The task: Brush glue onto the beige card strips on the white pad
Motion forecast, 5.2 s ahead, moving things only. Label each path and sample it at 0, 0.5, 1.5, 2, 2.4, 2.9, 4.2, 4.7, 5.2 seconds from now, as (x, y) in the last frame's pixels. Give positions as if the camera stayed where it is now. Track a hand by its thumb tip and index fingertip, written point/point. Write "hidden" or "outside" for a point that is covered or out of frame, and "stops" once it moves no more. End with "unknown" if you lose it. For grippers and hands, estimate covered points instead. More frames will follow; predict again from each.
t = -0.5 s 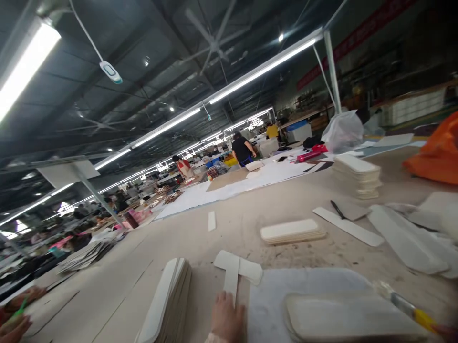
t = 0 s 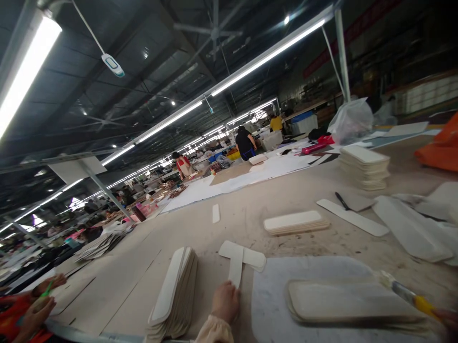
yellow-handled glue brush: hidden outside (422, 289) (410, 289) (406, 288) (332, 300) (444, 290) outside outside
white rounded strip: (235, 274) (234, 272) (347, 289) (340, 291) (339, 292) (345, 295) (360, 290) outside outside
beige card strip: (351, 299) (351, 299) (351, 299) (351, 299) (351, 299) (351, 299) (352, 296) outside outside
left hand: (235, 290)/(238, 297) (223, 282)/(226, 282) (298, 289)/(289, 277) (295, 289)/(291, 280) (297, 288)/(294, 284) (297, 287)/(291, 283) (318, 293)/(314, 277) (375, 335)/(361, 337) outside

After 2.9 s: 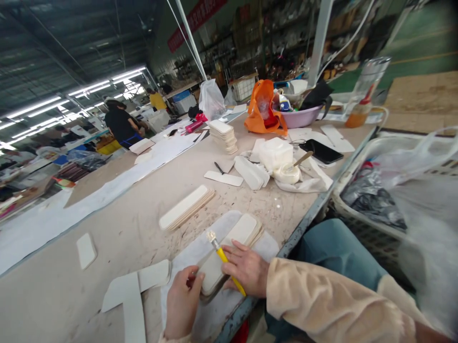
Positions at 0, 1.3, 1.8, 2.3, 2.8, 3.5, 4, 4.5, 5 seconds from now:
yellow-handled glue brush: (225, 261) (263, 213) (273, 208) (275, 210) (272, 211) (273, 209) (272, 212) (274, 211) (263, 208)
white rounded strip: (229, 252) (229, 251) (257, 276) (266, 276) (269, 280) (268, 270) (268, 278) (254, 277) (231, 266)
beige card strip: (231, 255) (231, 253) (257, 276) (267, 276) (269, 280) (268, 270) (267, 277) (254, 277) (232, 266)
left hand: (201, 273)/(198, 271) (213, 269)/(209, 253) (246, 272)/(241, 278) (254, 275)/(249, 284) (255, 274)/(253, 281) (282, 323)/(279, 303) (280, 336)/(280, 310) (245, 314)/(250, 304) (205, 292)/(209, 306)
right hand: (223, 286)/(225, 271) (249, 225)/(261, 216) (258, 218)/(269, 211) (260, 215)/(271, 212) (259, 216)/(269, 213) (257, 218)/(268, 210) (257, 220)/(267, 213) (260, 223)/(271, 215) (247, 216)/(257, 210)

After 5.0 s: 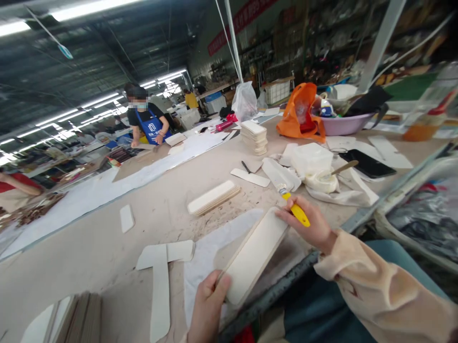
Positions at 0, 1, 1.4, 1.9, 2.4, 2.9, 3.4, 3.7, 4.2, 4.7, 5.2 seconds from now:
yellow-handled glue brush: (295, 208) (235, 173) (338, 182) (335, 206) (342, 204) (328, 201) (346, 207) (283, 241) (247, 249) (270, 222) (267, 255)
white rounded strip: (255, 255) (213, 195) (209, 196) stops
beige card strip: (255, 255) (214, 197) (210, 199) stops
left hand: (229, 272)/(230, 286) (190, 198)/(187, 199) (213, 253)/(210, 239) (219, 266)/(215, 254) (220, 266)/(216, 255) (222, 266)/(217, 255) (232, 275)/(218, 249) (235, 278)/(219, 248) (235, 277)/(215, 245) stops
right hand: (276, 212)/(287, 208) (228, 178)/(230, 175) (325, 178)/(318, 182) (323, 200)/(328, 213) (333, 199)/(338, 212) (318, 198)/(319, 205) (330, 202)/(328, 207) (278, 238)/(276, 240) (241, 248)/(243, 253) (263, 219)/(267, 226) (262, 253)/(266, 256)

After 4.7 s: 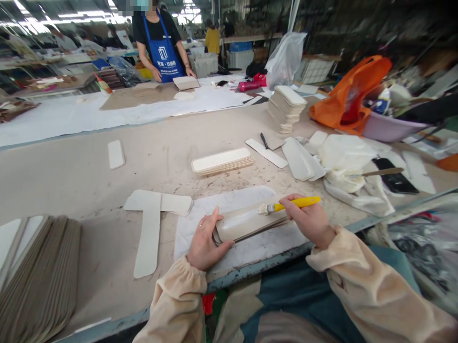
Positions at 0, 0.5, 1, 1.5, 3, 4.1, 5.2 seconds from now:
yellow-handled glue brush: (289, 204) (277, 234) (280, 220) (255, 228) (291, 225) (322, 217) (262, 226)
right hand: (284, 198)/(283, 206) (273, 230)/(274, 234) (275, 214)/(275, 223) (251, 222)/(252, 230) (285, 224)/(283, 226) (310, 211)/(307, 215) (257, 221)/(255, 228)

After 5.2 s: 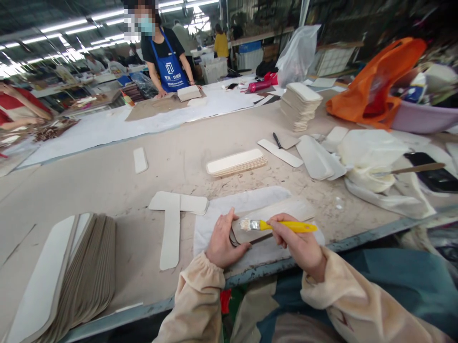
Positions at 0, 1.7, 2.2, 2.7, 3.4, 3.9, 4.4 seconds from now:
yellow-handled glue brush: (278, 226) hidden hidden (374, 205) (352, 201) (336, 202) (325, 201)
white rounded strip: (171, 232) (171, 232) (172, 225) (170, 227) (288, 224) (278, 216) (273, 218)
left hand: (247, 244)/(234, 208) (232, 235)/(225, 217) (178, 246)/(175, 246) (162, 247)/(167, 245) (253, 225)/(253, 230) (242, 220)/(240, 211) (240, 225)/(235, 218)

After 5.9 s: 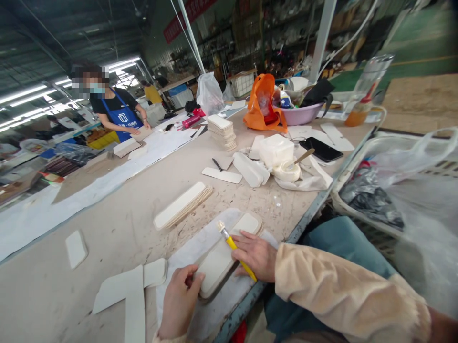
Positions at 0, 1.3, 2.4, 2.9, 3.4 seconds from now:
yellow-handled glue brush: (235, 250) (268, 199) (267, 196) (267, 202) (211, 177)
white rounded strip: (227, 253) (231, 241) (250, 253) (240, 263) (181, 207)
beige card strip: (229, 256) (233, 243) (251, 254) (240, 264) (180, 209)
left hand: (202, 273)/(198, 269) (215, 266)/(215, 261) (255, 298)/(252, 290) (234, 294)/(233, 287) (155, 223)/(156, 231)
right hand: (234, 274)/(235, 260) (252, 211)/(265, 200) (254, 207)/(264, 198) (252, 208)/(261, 201) (204, 185)/(207, 181)

